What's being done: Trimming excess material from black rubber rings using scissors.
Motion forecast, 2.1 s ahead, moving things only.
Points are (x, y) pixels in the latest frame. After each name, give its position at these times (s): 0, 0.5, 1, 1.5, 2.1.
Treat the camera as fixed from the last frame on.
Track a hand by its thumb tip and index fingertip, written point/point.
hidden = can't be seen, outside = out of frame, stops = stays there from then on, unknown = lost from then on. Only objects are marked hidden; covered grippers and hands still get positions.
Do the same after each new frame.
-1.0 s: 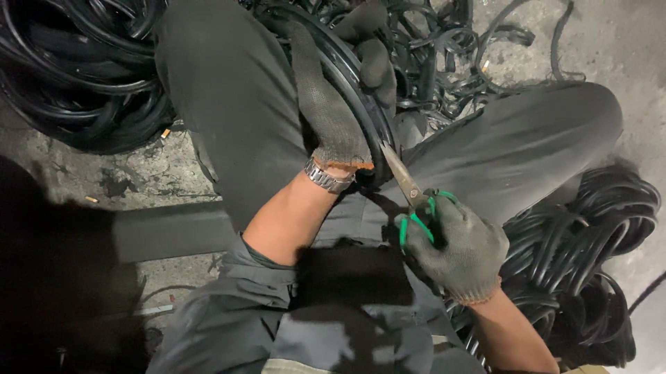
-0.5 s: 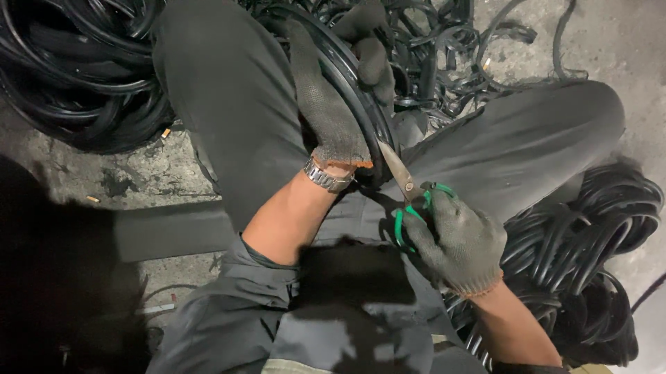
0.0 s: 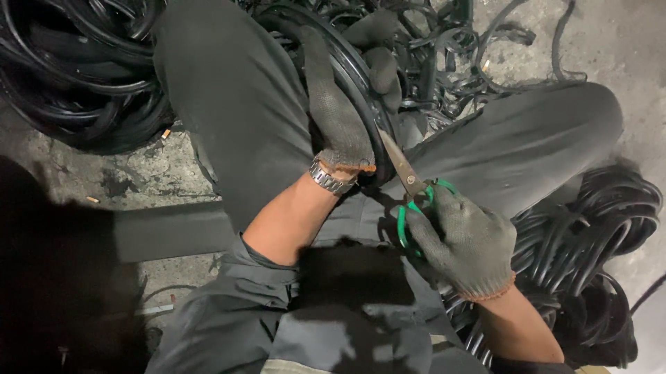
left hand: (315, 46)/(371, 50) (325, 45)/(397, 47) (321, 43)/(394, 37) (348, 64)/(395, 64) (333, 42)/(408, 45)

